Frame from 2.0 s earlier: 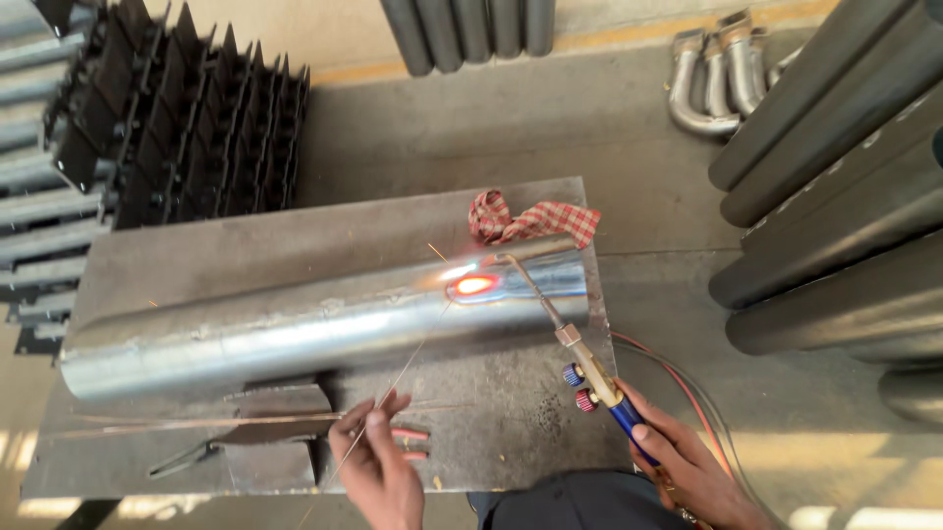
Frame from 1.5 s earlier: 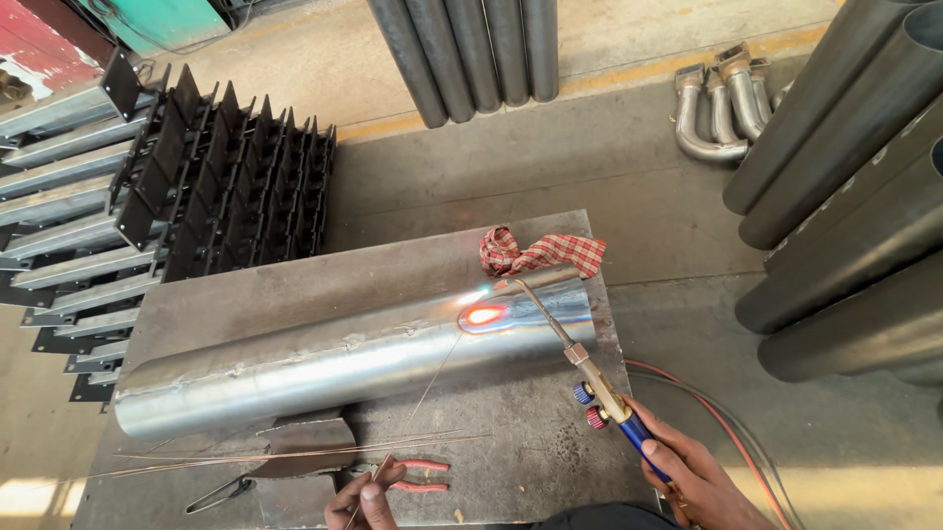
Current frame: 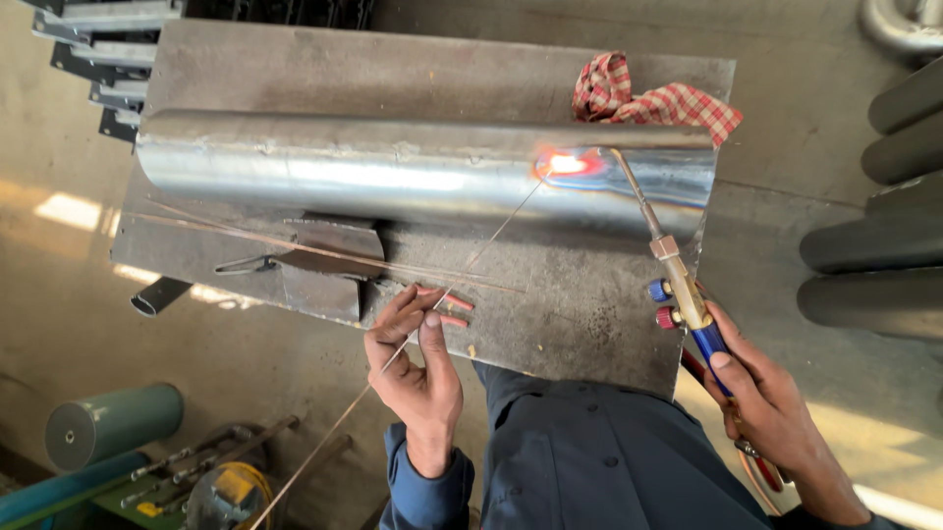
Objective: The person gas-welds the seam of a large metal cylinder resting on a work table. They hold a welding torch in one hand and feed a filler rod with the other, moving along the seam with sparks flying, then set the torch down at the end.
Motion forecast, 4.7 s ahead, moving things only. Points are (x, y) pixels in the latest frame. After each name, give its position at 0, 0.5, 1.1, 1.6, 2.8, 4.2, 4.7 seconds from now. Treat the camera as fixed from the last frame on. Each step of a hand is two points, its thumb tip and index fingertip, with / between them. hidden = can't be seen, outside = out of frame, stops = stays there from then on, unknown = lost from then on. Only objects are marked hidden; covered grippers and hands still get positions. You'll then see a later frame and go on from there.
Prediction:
gas welding torch with blue handle: (684, 293) (696, 280) (697, 253) (703, 242) (702, 224) (700, 205) (699, 202)
thin copper filler rod: (393, 356) (399, 342) (415, 309) (418, 297) (415, 277) (414, 255) (415, 252)
left hand: (433, 315)/(421, 315) (444, 290)/(430, 300) (455, 260)/(442, 271) (461, 247)/(446, 255) (463, 224)/(446, 230) (464, 199)/(448, 203) (465, 193)/(451, 200)
right hand: (714, 358)/(711, 310) (726, 341)/(716, 291) (728, 313)/(717, 268) (734, 300)/(722, 256) (735, 282)/(720, 238) (732, 260)/(721, 220) (732, 256)/(718, 218)

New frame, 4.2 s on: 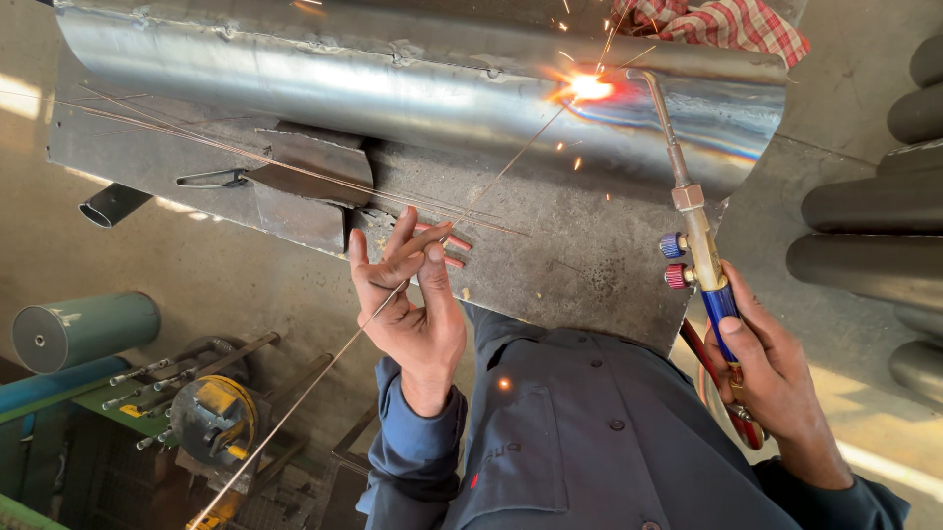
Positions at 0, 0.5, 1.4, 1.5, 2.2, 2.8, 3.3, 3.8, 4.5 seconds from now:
gas welding torch with blue handle: (703, 250) (702, 245) (707, 243) (707, 243) (723, 237) (717, 226) (707, 219) (703, 217) (704, 210)
thin copper filler rod: (370, 318) (371, 313) (373, 300) (372, 300) (382, 289) (380, 282) (372, 275) (369, 273) (368, 264)
left hand: (435, 248)/(415, 252) (436, 239)/(418, 249) (439, 228)/(422, 240) (440, 228)/(420, 240) (438, 229)/(417, 241) (440, 214)/(421, 227) (436, 207)/(417, 217) (435, 201)/(416, 210) (438, 190)/(418, 199)
right hand: (725, 323)/(721, 268) (726, 317)/(719, 265) (735, 315)/(722, 260) (736, 315)/(721, 260) (749, 309)/(737, 256) (744, 297)/(730, 244) (734, 291)/(726, 238) (730, 289)/(723, 235) (732, 280)/(724, 229)

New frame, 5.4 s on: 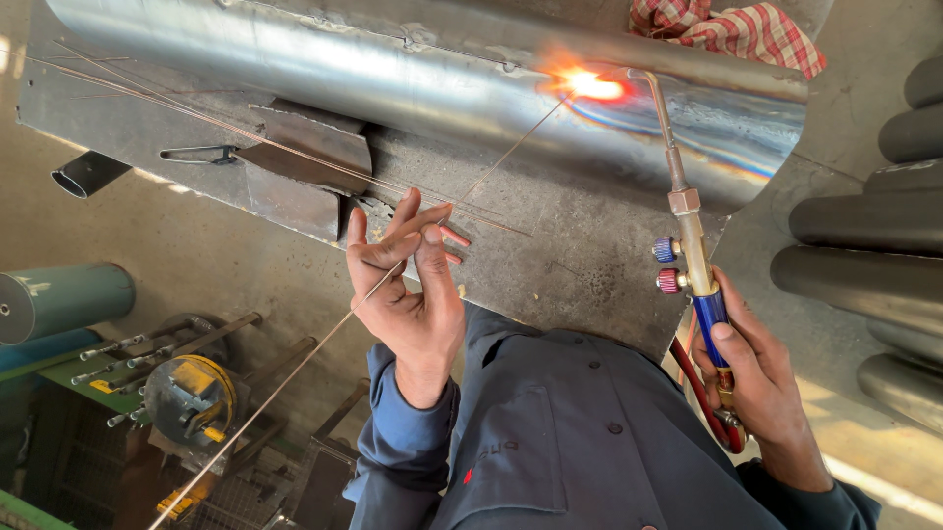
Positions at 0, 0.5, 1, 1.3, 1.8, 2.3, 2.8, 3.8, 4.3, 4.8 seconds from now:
thin copper filler rod: (355, 308) (353, 305) (353, 304) (340, 308) (345, 312) (342, 309) (342, 302) (342, 298) (336, 295) (332, 288)
left hand: (434, 230)/(413, 239) (432, 227)/(411, 233) (430, 226)/(410, 232) (419, 233)/(393, 242) (420, 239)/(398, 248) (423, 231)/(399, 240) (422, 222)/(400, 231) (420, 217)/(403, 223) (416, 212)/(398, 219) (410, 207)/(395, 214)

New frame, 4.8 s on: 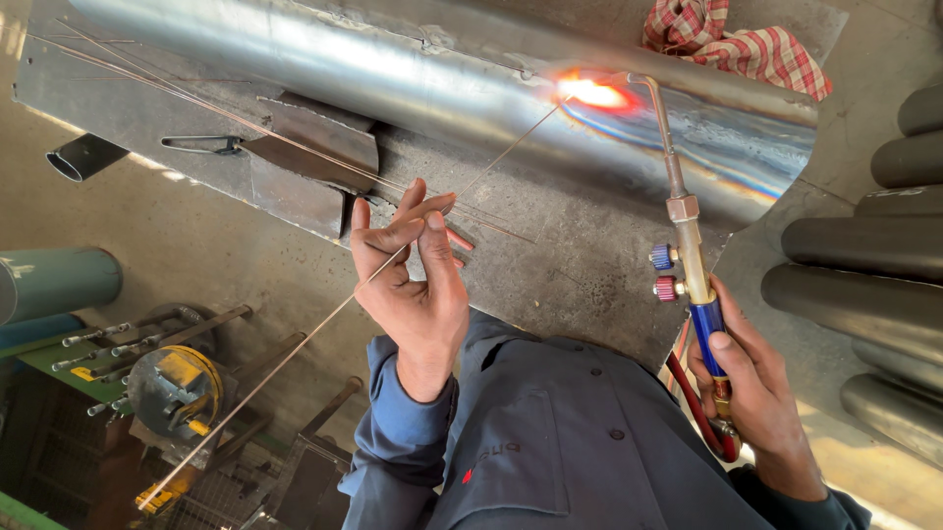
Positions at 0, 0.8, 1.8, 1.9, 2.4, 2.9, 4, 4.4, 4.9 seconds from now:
gas welding torch with blue handle: (693, 261) (694, 265) (688, 254) (688, 252) (685, 248) (681, 244) (673, 248) (679, 255) (677, 246)
thin copper filler rod: (354, 296) (352, 296) (355, 287) (357, 283) (353, 278) (356, 271) (353, 263) (355, 268) (361, 264)
left hand: (435, 218)/(419, 224) (419, 231)/(397, 245) (427, 216)/(409, 224) (430, 215)/(409, 220) (425, 207)/(406, 212) (427, 202)/(408, 207) (411, 206)/(393, 215) (416, 210)/(398, 218) (425, 202)/(407, 210)
right hand: (716, 338)/(711, 279) (716, 341)/(711, 284) (714, 328)/(709, 270) (713, 327)/(708, 269) (710, 321)/(705, 264) (707, 316)/(701, 259) (696, 320)/(691, 265) (701, 327)/(697, 272) (701, 320)/(695, 265)

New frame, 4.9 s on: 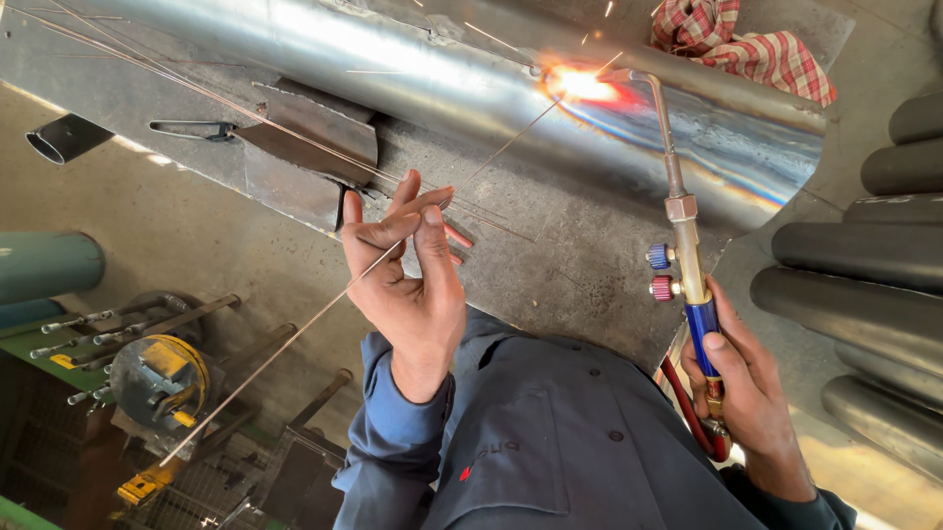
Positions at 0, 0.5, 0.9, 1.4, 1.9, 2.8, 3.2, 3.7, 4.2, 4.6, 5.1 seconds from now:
gas welding torch with blue handle: (688, 262) (693, 259) (686, 252) (708, 296) (702, 344) (429, 517) (404, 511) (542, 382) (625, 337) (645, 325) (672, 311)
thin copper filler rod: (361, 277) (365, 265) (362, 259) (392, 259) (413, 264) (50, 410) (79, 388) (286, 243) (340, 234) (355, 229) (368, 210)
left hand: (431, 212)/(411, 220) (436, 199)/(419, 204) (433, 196)/(415, 199) (438, 221)/(423, 218) (390, 263)/(417, 259) (22, 435)/(63, 386) (98, 426)/(103, 334) (361, 322)/(374, 301) (392, 261)/(345, 198) (388, 250)/(361, 206) (394, 227)/(379, 221)
right hand: (711, 340)/(705, 282) (715, 336)/(709, 277) (709, 327)/(703, 269) (722, 374)/(720, 310) (707, 416)/(705, 366) outside outside/(417, 519) (507, 467)/(550, 400) (616, 425)/(624, 371) (639, 414)/(649, 362) (671, 403)/(681, 344)

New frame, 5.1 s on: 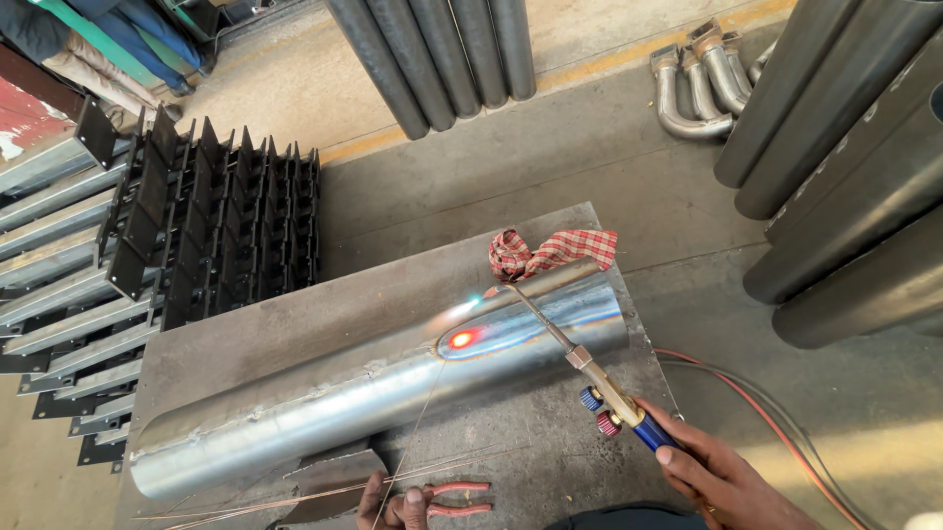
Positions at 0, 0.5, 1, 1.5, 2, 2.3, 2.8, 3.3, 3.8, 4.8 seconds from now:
gas welding torch with blue handle: (609, 393) (606, 392) (608, 406) (644, 402) (658, 394) (644, 406) (609, 407) (600, 403) (598, 403) (606, 398)
thin copper filler rod: (390, 484) (398, 481) (392, 500) outside outside outside outside outside outside outside
left hand: (415, 485)/(404, 488) (417, 484)/(386, 471) (403, 496)/(380, 481) (405, 527)/(389, 504) (395, 528)/(397, 507) (377, 527)/(374, 510) outside outside outside (340, 515)/outside
right hand: (664, 458)/(641, 411) (656, 459)/(629, 410) (654, 474)/(630, 423) (679, 452)/(660, 398) (674, 419)/(657, 375) (692, 444)/(677, 396) (669, 471)/(645, 416) (652, 463)/(631, 410) (653, 463)/(630, 409) (660, 460)/(639, 406)

